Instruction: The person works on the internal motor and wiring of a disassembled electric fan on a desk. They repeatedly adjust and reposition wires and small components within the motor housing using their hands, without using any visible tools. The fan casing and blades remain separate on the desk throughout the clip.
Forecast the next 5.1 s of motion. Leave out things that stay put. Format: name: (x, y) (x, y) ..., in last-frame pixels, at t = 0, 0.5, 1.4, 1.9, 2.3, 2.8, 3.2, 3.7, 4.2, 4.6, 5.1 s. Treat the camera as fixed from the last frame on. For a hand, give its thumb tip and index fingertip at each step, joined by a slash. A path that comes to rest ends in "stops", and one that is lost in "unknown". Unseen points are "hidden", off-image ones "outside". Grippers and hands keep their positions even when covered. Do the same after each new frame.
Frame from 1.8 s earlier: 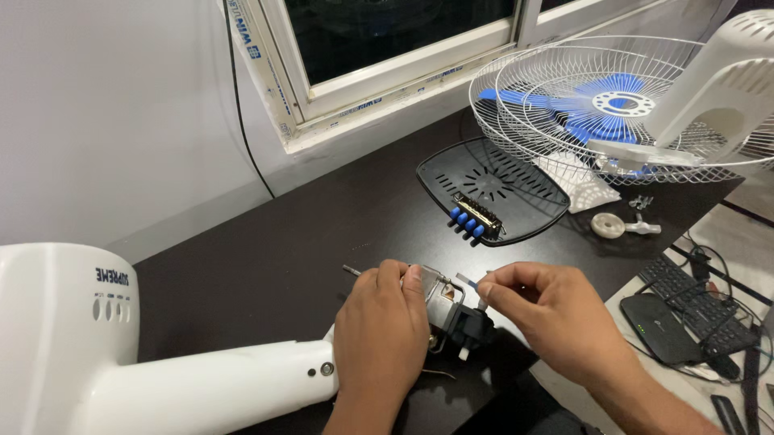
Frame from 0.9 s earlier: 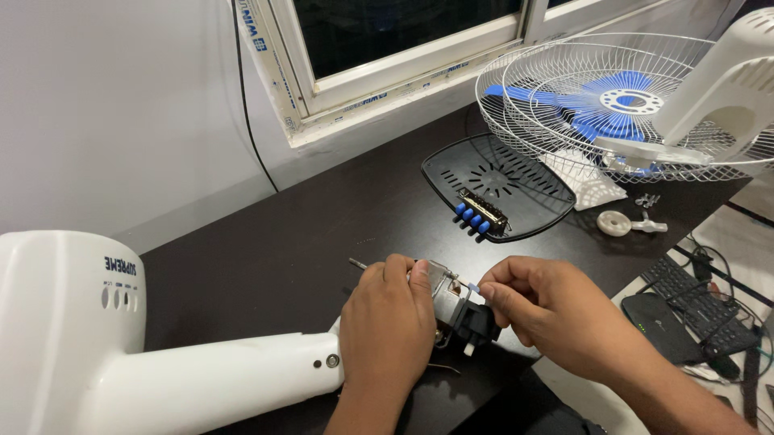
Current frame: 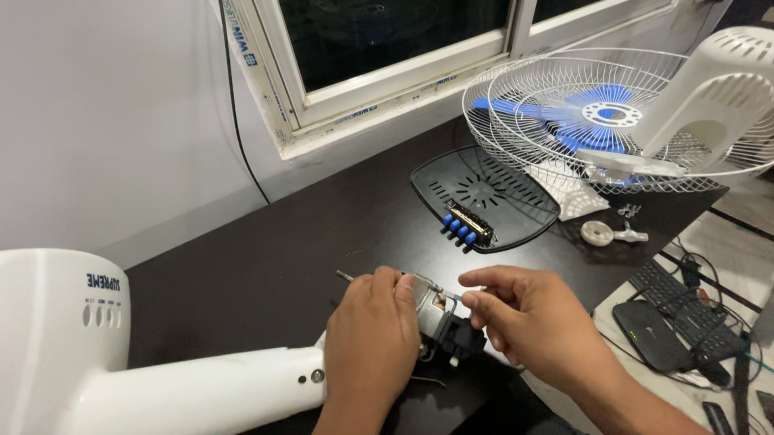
metal fan motor with black gearbox: (431, 317) (432, 316) (435, 317) (437, 318) (435, 315) (435, 315) (436, 315) (434, 313) (426, 306) (423, 301) (424, 300)
small blue screwdriver: (460, 298) (458, 298) (458, 295) (455, 296) (453, 293) (451, 291) (453, 285) (459, 286) (448, 286) stops
left hand: (406, 276)/(398, 294) (409, 277)/(400, 297) (412, 278)/(402, 299) (414, 284)/(402, 293) (414, 279)/(403, 301) (413, 277)/(403, 298) (411, 280)/(407, 288) (410, 275)/(404, 286) (402, 261)/(399, 260) (400, 265)/(398, 262) (400, 263)/(399, 272)
right hand: (468, 296)/(461, 282) (469, 301)/(459, 286) (469, 302)/(472, 310) (458, 300)/(474, 315) (459, 302)/(471, 299) (460, 297)/(467, 288) (466, 284)/(455, 279) (461, 292)/(468, 286) (455, 301)/(456, 279) stops

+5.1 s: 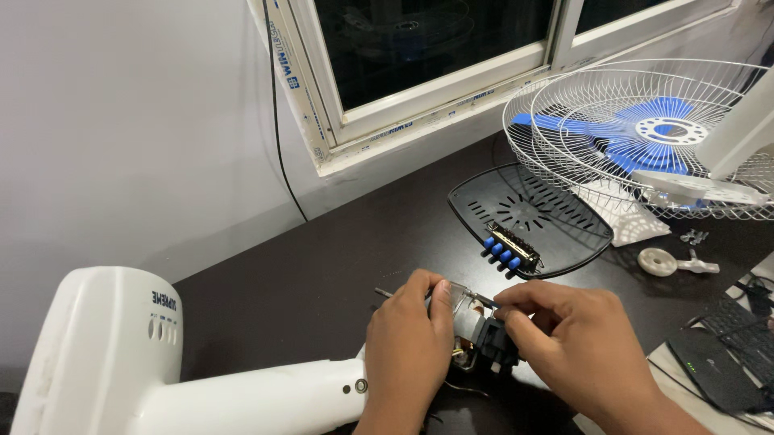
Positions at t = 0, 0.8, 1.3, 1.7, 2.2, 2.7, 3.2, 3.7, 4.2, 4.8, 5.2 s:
left hand: (442, 281)/(440, 290) (444, 282)/(441, 292) (445, 286)/(444, 304) (449, 285)/(445, 296) (451, 285)/(446, 300) (451, 285)/(445, 296) (449, 289)/(445, 305) (447, 286)/(440, 299) stops
right hand: (512, 318)/(501, 302) (513, 315)/(499, 298) (515, 315)/(491, 269) (501, 303)/(500, 297) (491, 300)/(503, 305) (489, 301)/(497, 296) (496, 308)/(501, 311) (487, 306)/(503, 318) (494, 308)/(507, 316) (482, 302)/(493, 295) (503, 301)/(501, 297)

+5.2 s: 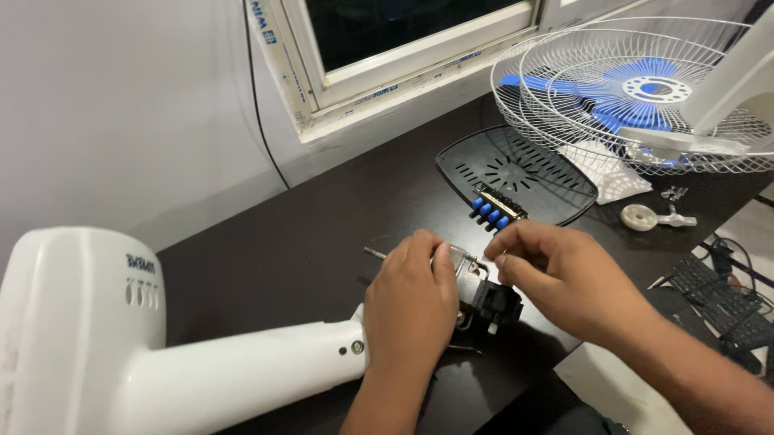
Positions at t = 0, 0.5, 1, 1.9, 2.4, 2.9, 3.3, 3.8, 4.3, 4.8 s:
metal fan motor with black gearbox: (468, 285) (470, 292) (462, 290) (476, 295) (481, 300) (478, 299) (479, 299) (478, 293) (469, 285) (458, 271)
white fan base and stand: (143, 362) (143, 362) (156, 352) (179, 324) (180, 322) (179, 321) (187, 314) (191, 301) (341, 152) (380, 142)
small blue screwdriver: (492, 260) (511, 259) (522, 241) (538, 235) (547, 247) (528, 267) (525, 260) (513, 289) (501, 318) (489, 347)
left hand: (442, 251)/(437, 262) (478, 265)/(442, 234) (510, 342)/(438, 248) (523, 351)/(477, 260) (526, 357)/(479, 263) (530, 356)/(483, 262) (527, 349)/(485, 261) (519, 359)/(512, 294) (472, 352)/(497, 294) (456, 307)/(461, 280)
right hand: (497, 262)/(494, 258) (522, 267)/(512, 244) (539, 250)/(513, 262) (552, 245)/(531, 256) (554, 254)/(536, 267) (530, 268)/(555, 310) (535, 266)/(535, 296) (535, 292)/(537, 311) (509, 335)/(524, 355) (507, 367)/(477, 327)

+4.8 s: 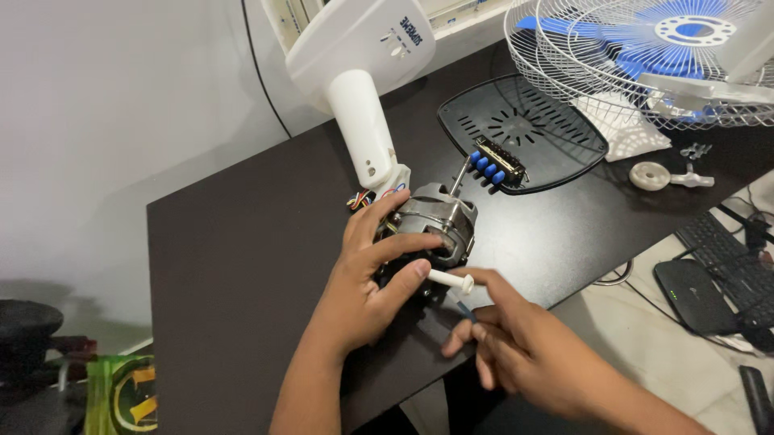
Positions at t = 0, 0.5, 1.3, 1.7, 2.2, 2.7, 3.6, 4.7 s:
metal fan motor with black gearbox: (431, 234) (431, 237) (416, 231) (416, 224) (403, 237) (403, 242) stops
white fan base and stand: (357, 92) (350, 105) (345, 100) (345, 87) (324, 103) (322, 103) (307, 119) (298, 136)
small blue screwdriver: (468, 313) (457, 298) (432, 292) (430, 289) (412, 294) (414, 290) (419, 306) (423, 309)
left hand: (426, 271)/(435, 243) (431, 271)/(404, 218) (406, 260)/(385, 231) (399, 254)/(383, 223) (390, 272)/(378, 241) (394, 274)/(376, 244) (394, 273)/(378, 258) (403, 279)/(379, 263)
right hand: (484, 334)/(458, 292) (468, 303)/(458, 314) (450, 291)/(434, 303) (446, 291)/(421, 306) (430, 291)/(417, 308) (428, 292)/(414, 308) (439, 317)/(427, 308) (441, 321)/(434, 307)

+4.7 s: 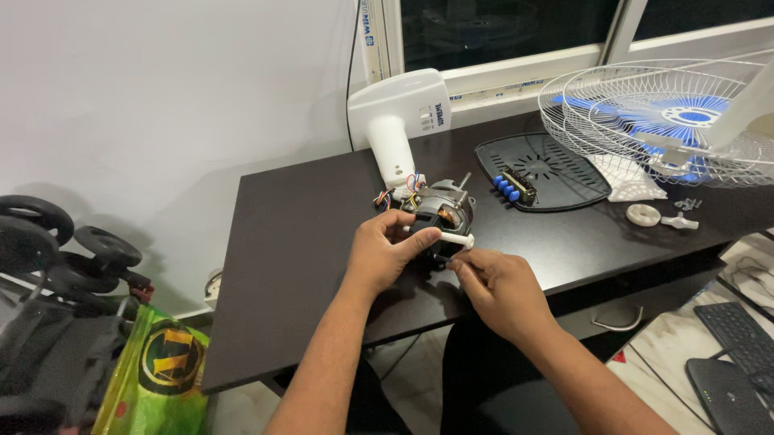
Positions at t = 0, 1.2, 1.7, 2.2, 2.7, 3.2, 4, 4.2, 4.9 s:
metal fan motor with black gearbox: (441, 215) (441, 218) (438, 217) (440, 217) (441, 217) (433, 223) (440, 233) (448, 234) (471, 240)
white fan base and stand: (389, 127) (389, 119) (387, 121) (387, 120) (390, 117) (390, 119) (389, 118) (388, 112) (306, 161)
small blue screwdriver: (446, 261) (447, 262) (446, 260) (447, 263) (447, 264) (510, 235) (498, 256) (498, 256) hidden
left hand: (436, 235)/(420, 228) (433, 238)/(420, 229) (433, 239)/(420, 231) (432, 240)/(417, 232) (435, 236)/(420, 234) (419, 239)/(411, 235) (427, 259)/(419, 248) (444, 261)/(432, 251) (451, 286)/(409, 247)
right hand: (458, 269)/(454, 264) (454, 271)/(454, 267) (458, 277)/(453, 265) (460, 271)/(456, 271) (455, 276)/(455, 269) (519, 247)/(499, 224) (489, 253)/(485, 240) (487, 253)/(485, 246) (521, 235)/(505, 248)

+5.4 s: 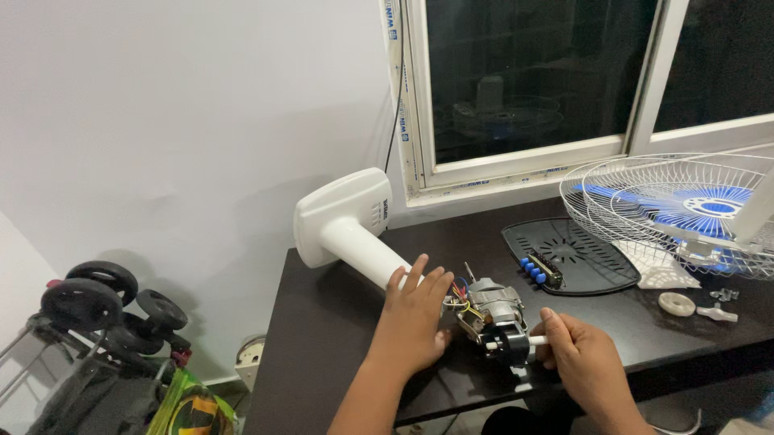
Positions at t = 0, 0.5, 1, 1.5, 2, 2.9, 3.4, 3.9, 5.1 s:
white fan base and stand: (346, 237) (304, 277) (303, 276) (321, 253) (321, 254) (314, 239) (317, 238) (312, 247) (326, 255)
left hand: (445, 330)/(449, 276) (447, 328)/(436, 320) (451, 331)/(440, 319) (453, 327)/(393, 271) (370, 280)/(364, 281) (395, 312)/(387, 270) (399, 313)/(396, 275) (384, 292)/(388, 281) (478, 352)/(481, 329)
right hand: (542, 311)/(533, 341) (542, 306)/(544, 340) (544, 305)/(548, 342) (543, 307)/(547, 344) (547, 308)/(550, 346) (544, 307)/(547, 341) (545, 309)/(549, 344) (544, 308)/(547, 342) (544, 315)/(549, 351)

